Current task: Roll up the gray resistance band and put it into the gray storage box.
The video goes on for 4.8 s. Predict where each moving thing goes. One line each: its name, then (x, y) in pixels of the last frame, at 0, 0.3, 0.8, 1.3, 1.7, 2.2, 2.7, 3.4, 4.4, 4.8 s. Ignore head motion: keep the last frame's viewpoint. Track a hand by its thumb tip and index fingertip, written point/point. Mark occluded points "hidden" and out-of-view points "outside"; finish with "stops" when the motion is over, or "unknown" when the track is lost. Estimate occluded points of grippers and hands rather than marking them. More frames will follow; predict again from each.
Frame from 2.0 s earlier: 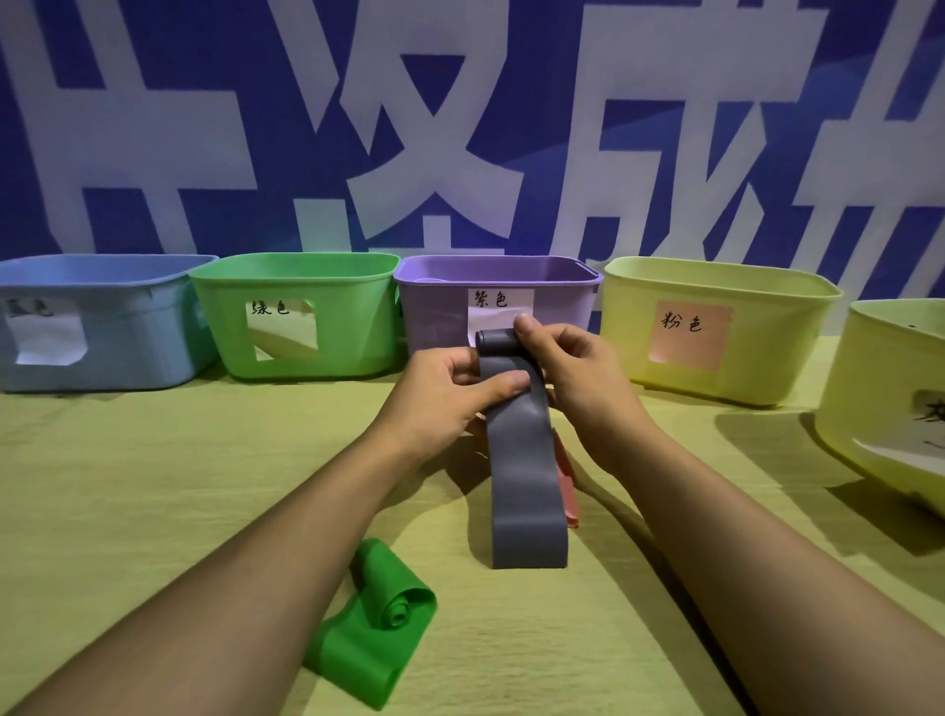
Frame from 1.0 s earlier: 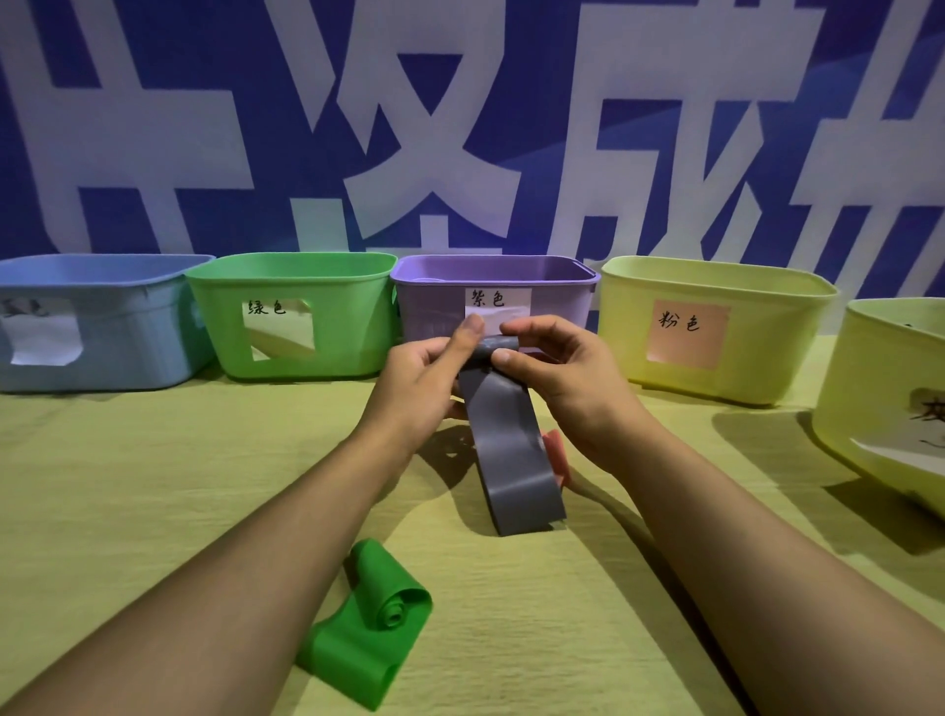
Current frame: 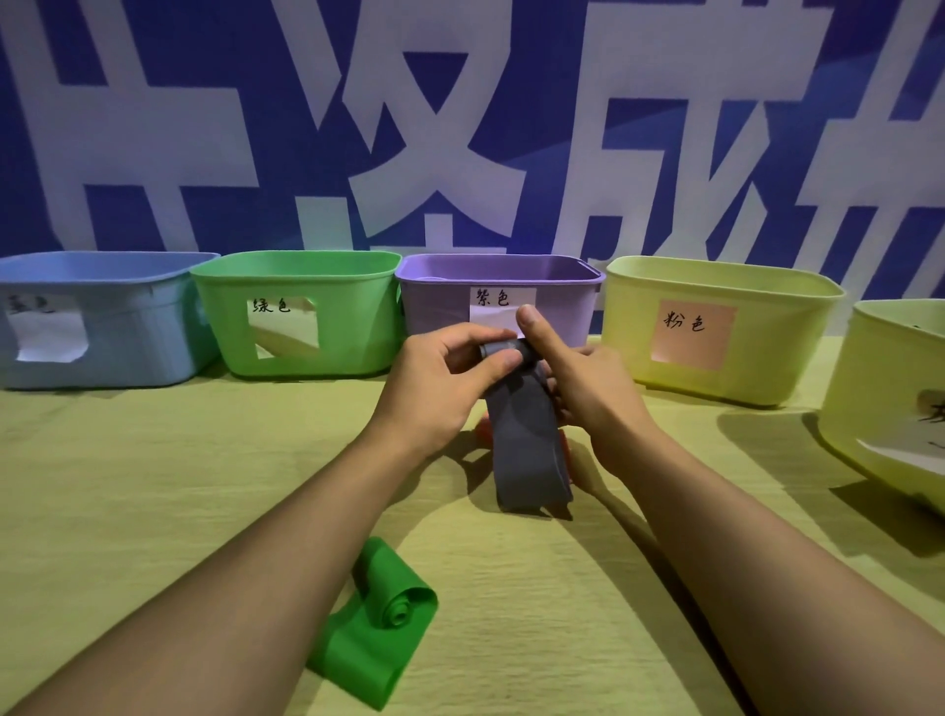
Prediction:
gray resistance band: (524, 422) (528, 412) (506, 396) (487, 388) (497, 378) (514, 376) (520, 371) (494, 365) stops
left hand: (512, 357)/(514, 331) (511, 363)/(513, 328) (481, 324)/(497, 319) (481, 301)/(492, 361) (493, 310)/(499, 354) (503, 358)/(511, 348) (515, 370)/(521, 339) (492, 318)/(504, 375) (488, 331)/(497, 376) (501, 340)/(499, 381)
right hand: (526, 310)/(525, 379) (520, 317)/(504, 355) (512, 332)/(496, 348) (499, 350)/(488, 329) (519, 322)/(498, 313) (525, 310)/(515, 366) (525, 315)/(517, 362) (509, 341)/(495, 356) (507, 333)/(487, 343) (511, 334)/(495, 360)

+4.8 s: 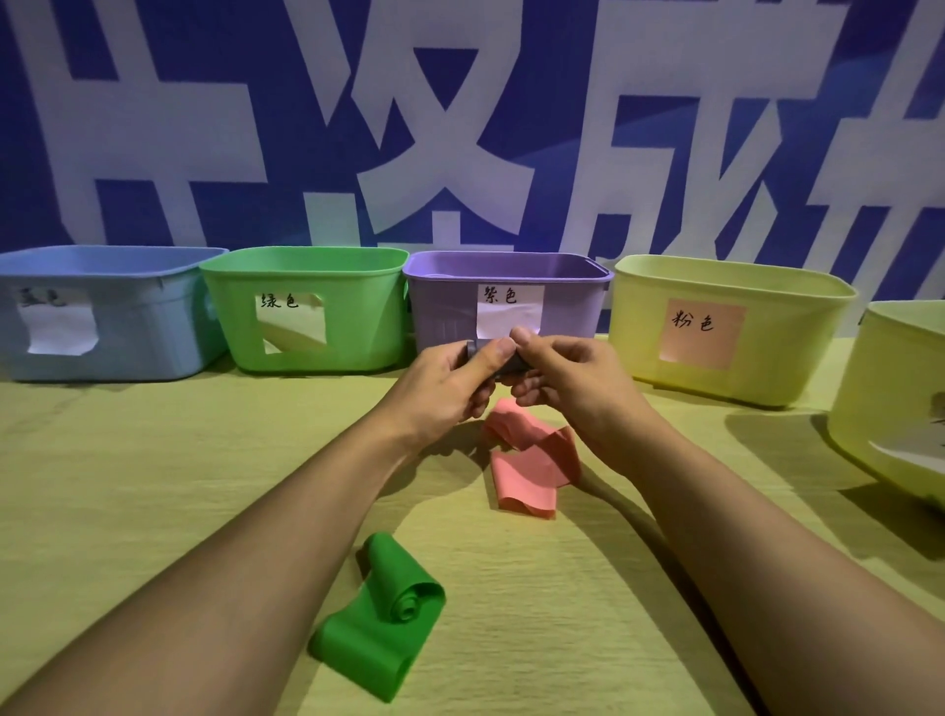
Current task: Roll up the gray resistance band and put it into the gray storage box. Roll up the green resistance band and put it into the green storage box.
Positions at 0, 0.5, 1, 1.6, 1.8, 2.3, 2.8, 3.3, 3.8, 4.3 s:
gray resistance band: (501, 357) (500, 340) (511, 346) (523, 333) (536, 320) (908, 219) outside hidden hidden hidden
green resistance band: (381, 614) (381, 614) (381, 614) (381, 614) (381, 614) (381, 614) (381, 614) (381, 614) (381, 614) (365, 650)
left hand: (510, 337)/(506, 378) (493, 328)/(490, 338) (495, 342)/(515, 326) (483, 324)/(495, 323) (494, 288)/(511, 296) (754, 225)/(759, 255) (863, 285)/(861, 316) (792, 282)/(786, 304) (519, 317)/(521, 326) (368, 465)/(371, 465)
right hand: (520, 331)/(503, 357) (517, 330)/(494, 342) (522, 335)/(492, 358) (535, 323)/(511, 329) (543, 306)/(538, 306) (904, 187)/(892, 206) outside (932, 325)/outside (590, 375)/(595, 365) (344, 623)/(360, 544)

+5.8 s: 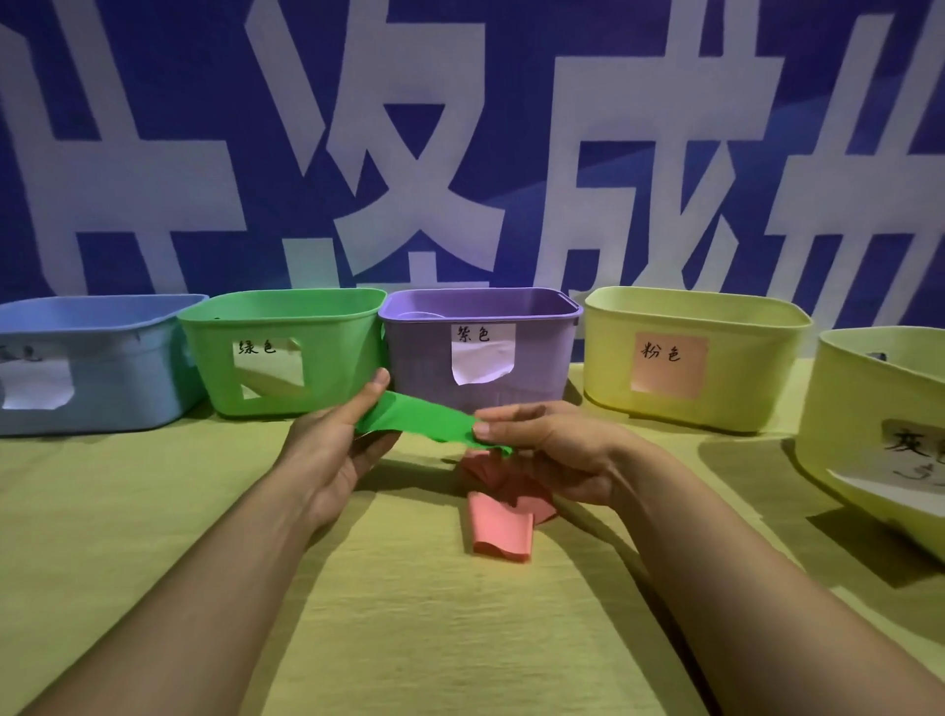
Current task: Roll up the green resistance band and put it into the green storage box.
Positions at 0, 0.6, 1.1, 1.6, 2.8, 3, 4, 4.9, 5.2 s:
green resistance band: (425, 419) (489, 402) (549, 396) (543, 393) (529, 392) (515, 387) (485, 379) (519, 384) (495, 347)
left hand: (391, 378)/(390, 392) (447, 400)/(428, 414) (483, 416)/(502, 444) (448, 440)/(449, 400) (396, 426)/(432, 416) (399, 406)/(400, 392) (344, 391)/(329, 383) (398, 417)/(402, 420) (459, 539)/(459, 528)
right hand: (480, 439)/(462, 422) (551, 384)/(564, 363) (619, 351)/(631, 332) (635, 359)/(657, 345) (644, 378)/(650, 364) (631, 390)/(633, 362) (641, 352)/(654, 351) (599, 280)/(593, 280) (551, 155)/(544, 162)

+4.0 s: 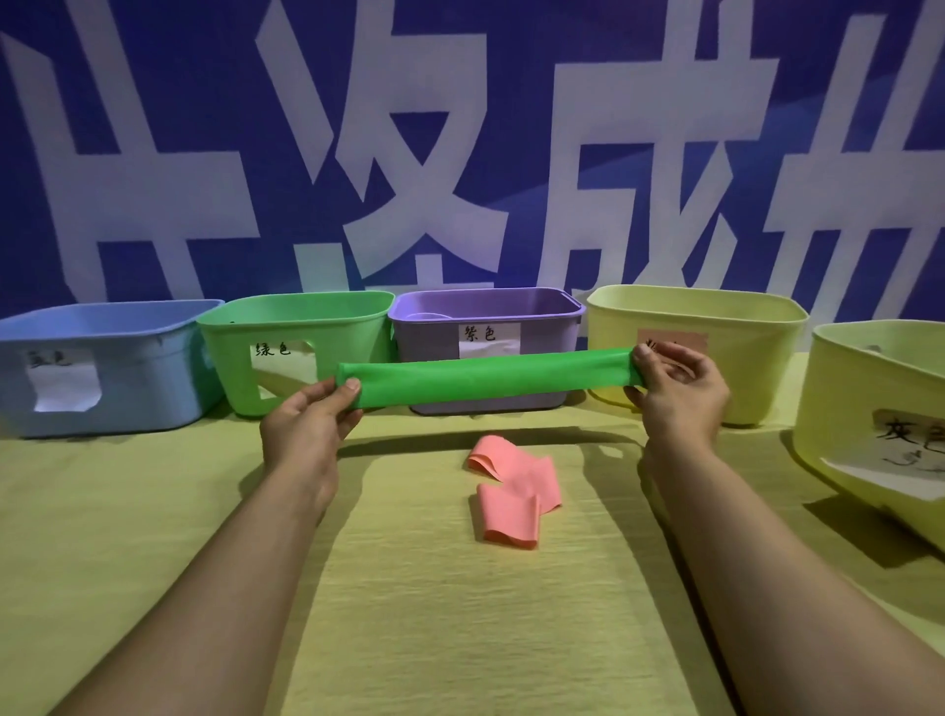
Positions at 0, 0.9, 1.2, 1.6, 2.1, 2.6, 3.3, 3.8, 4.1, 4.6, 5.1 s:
green resistance band: (492, 376) (525, 381) (501, 347) (502, 351) (494, 522) (541, 503) (491, 365) (441, 362) (451, 423) (453, 484) (470, 517)
left hand: (357, 390)/(343, 383) (409, 414)/(413, 417) (471, 528)/(470, 517) (401, 531)/(418, 515) (345, 398)/(352, 392) (508, 305)/(471, 299) (428, 106)/(420, 154) (375, 58)/(372, 116) (428, 166)/(411, 201) (450, 288)/(442, 298) (439, 349)/(438, 346)
right hand: (642, 348)/(654, 347) (600, 280)/(594, 280) (552, 164)/(546, 170) (608, 187)/(600, 208) (658, 502)/(657, 496) (441, 343)/(429, 357) (443, 356)/(435, 351) (488, 538)/(465, 556) (473, 606)/(505, 556) (474, 567)/(545, 606) (475, 319)/(451, 342)

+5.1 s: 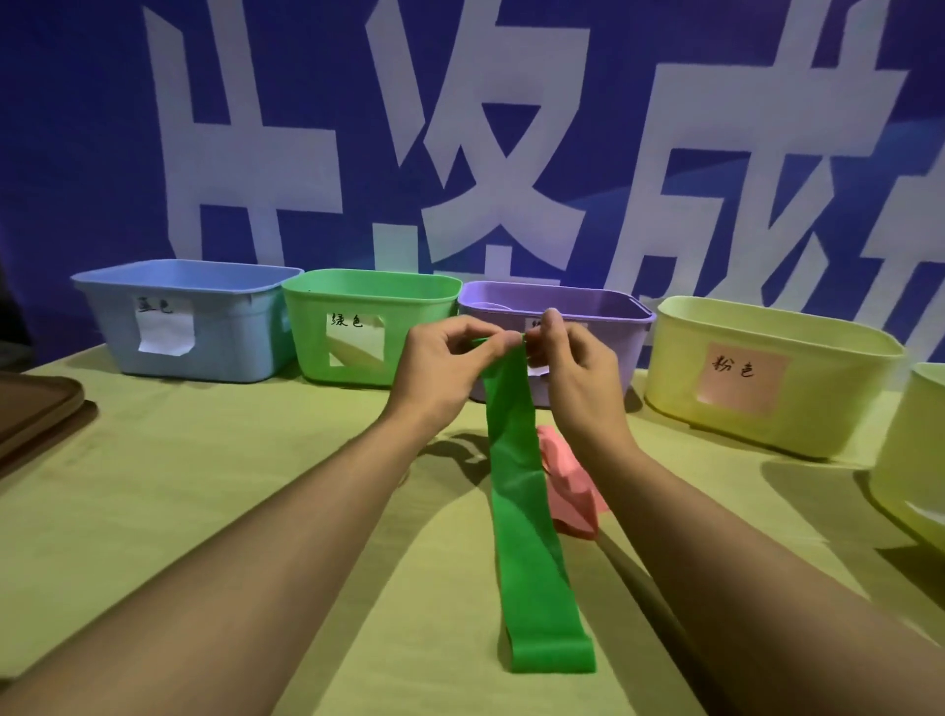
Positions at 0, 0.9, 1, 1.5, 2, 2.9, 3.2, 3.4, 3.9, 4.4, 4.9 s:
green resistance band: (523, 505) (521, 514) (521, 512) (519, 513) (521, 516) (519, 518) (513, 515) (510, 513) (512, 508) (512, 494) (499, 489)
left hand: (512, 339)/(510, 336) (517, 369)/(516, 340) (510, 359)/(511, 338) (498, 352)/(505, 351) (495, 367)/(503, 349) (490, 355)/(496, 356) (500, 354)/(506, 376) (500, 359)/(502, 373) (507, 381)/(507, 370) (513, 379)/(507, 359) (507, 352)/(512, 390)
right hand: (551, 314)/(524, 333) (530, 348)/(519, 352) (536, 344)/(524, 347) (533, 356)/(525, 348) (533, 350)/(520, 353) (521, 369)/(517, 370) (517, 375)/(514, 367) (518, 372)/(512, 366) (526, 355)/(518, 388) (522, 372)/(515, 372) (517, 378)/(514, 367)

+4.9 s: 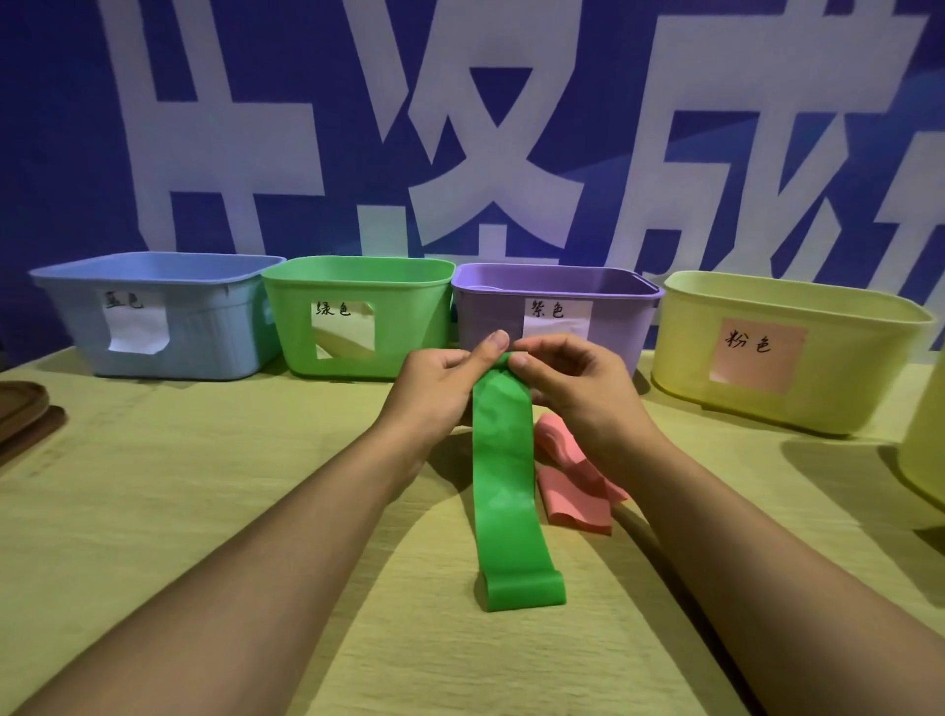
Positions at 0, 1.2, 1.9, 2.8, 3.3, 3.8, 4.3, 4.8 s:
green resistance band: (505, 483) (515, 458) (512, 449) (506, 435) (501, 419) (520, 416) (505, 396) (498, 390)
left hand: (508, 334)/(514, 375) (517, 367)/(512, 352) (514, 346)/(514, 376) (503, 328)/(518, 369) (515, 330)/(518, 370) (524, 376)/(515, 369) (499, 325)/(515, 367) (504, 324)/(515, 371)
right hand: (520, 362)/(516, 350) (523, 341)/(513, 374) (535, 328)/(510, 380) (517, 346)/(506, 370) (519, 339)/(505, 363) (531, 330)/(513, 380) (522, 336)/(508, 366) (508, 355)/(507, 369)

